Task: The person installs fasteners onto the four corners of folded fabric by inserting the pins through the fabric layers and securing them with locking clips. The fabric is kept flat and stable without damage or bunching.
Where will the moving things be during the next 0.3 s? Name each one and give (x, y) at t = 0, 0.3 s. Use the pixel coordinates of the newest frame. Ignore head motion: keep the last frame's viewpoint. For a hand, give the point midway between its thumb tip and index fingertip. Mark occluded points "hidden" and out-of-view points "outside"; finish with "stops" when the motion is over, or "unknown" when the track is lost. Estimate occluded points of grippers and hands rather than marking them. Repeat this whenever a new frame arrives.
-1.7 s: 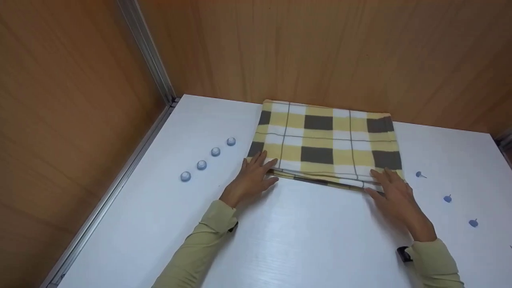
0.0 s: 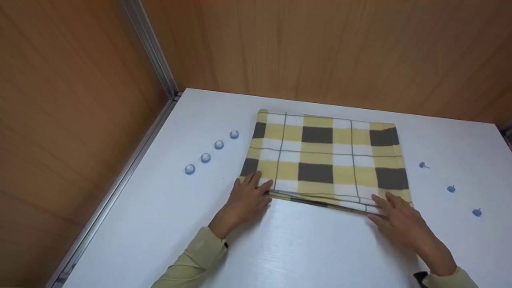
right hand: (366, 205) (367, 216)

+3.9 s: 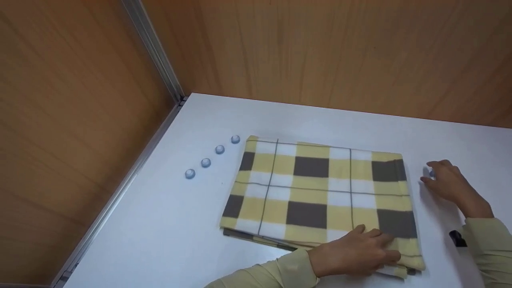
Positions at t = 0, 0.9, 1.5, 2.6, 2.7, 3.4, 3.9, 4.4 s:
blue-headed fastener pin: (432, 173) (439, 179) (444, 184) (438, 208) (437, 210) (411, 213) (406, 207) (406, 206)
left hand: (388, 264) (390, 271) (393, 257) (381, 207) (380, 205) (375, 200) stops
right hand: (419, 171) (423, 180) (437, 185) (430, 206) (428, 208) (405, 213) (401, 206) (402, 207)

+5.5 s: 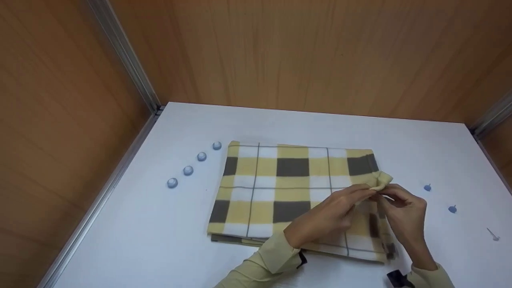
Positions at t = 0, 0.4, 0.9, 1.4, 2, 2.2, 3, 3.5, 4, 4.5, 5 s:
left hand: (360, 197) (357, 198) (357, 202) (351, 195) (352, 195) (352, 196) (350, 192) (353, 192) (357, 200) (317, 191) (241, 174)
right hand: (371, 193) (373, 194) (375, 191) (378, 185) (370, 191) (369, 193) (382, 186) (377, 191) (372, 191) stops

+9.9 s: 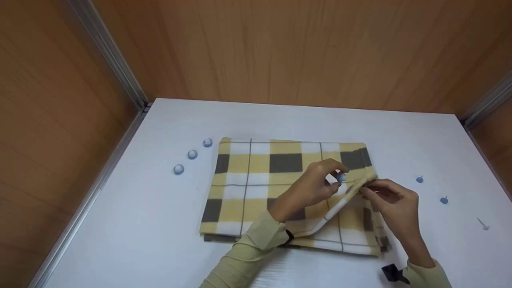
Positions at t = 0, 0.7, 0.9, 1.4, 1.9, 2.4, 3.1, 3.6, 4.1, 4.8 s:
blue-headed fastener pin: hidden hidden hidden hidden hidden (343, 162) (287, 134) (278, 147) (282, 155) (282, 155)
round blue locking cap: (341, 177) (349, 181) (351, 181) hidden hidden hidden hidden hidden hidden hidden
left hand: (340, 178) (350, 182) (352, 182) (357, 182) (352, 191) (330, 166) (277, 142) (270, 153) (269, 151) (337, 198)
right hand: (362, 189) (363, 189) (364, 189) (363, 186) (362, 186) (361, 184) (368, 185) (391, 181) (417, 177) (417, 179)

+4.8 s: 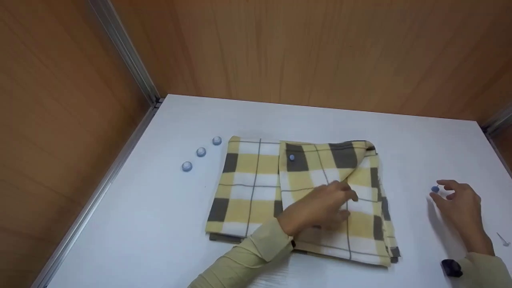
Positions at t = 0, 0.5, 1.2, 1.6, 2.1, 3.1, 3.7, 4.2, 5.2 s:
blue-headed fastener pin: (435, 189) (435, 189) (437, 190) hidden hidden (439, 197) (421, 193) (395, 196) (362, 197)
left hand: (347, 205) (370, 256) (377, 268) (376, 263) (380, 251) (369, 214) (357, 191) (348, 180) (349, 184)
right hand: (433, 188) (427, 190) (423, 192) (424, 197) (430, 200) (430, 194) (414, 191) (389, 194) (361, 195)

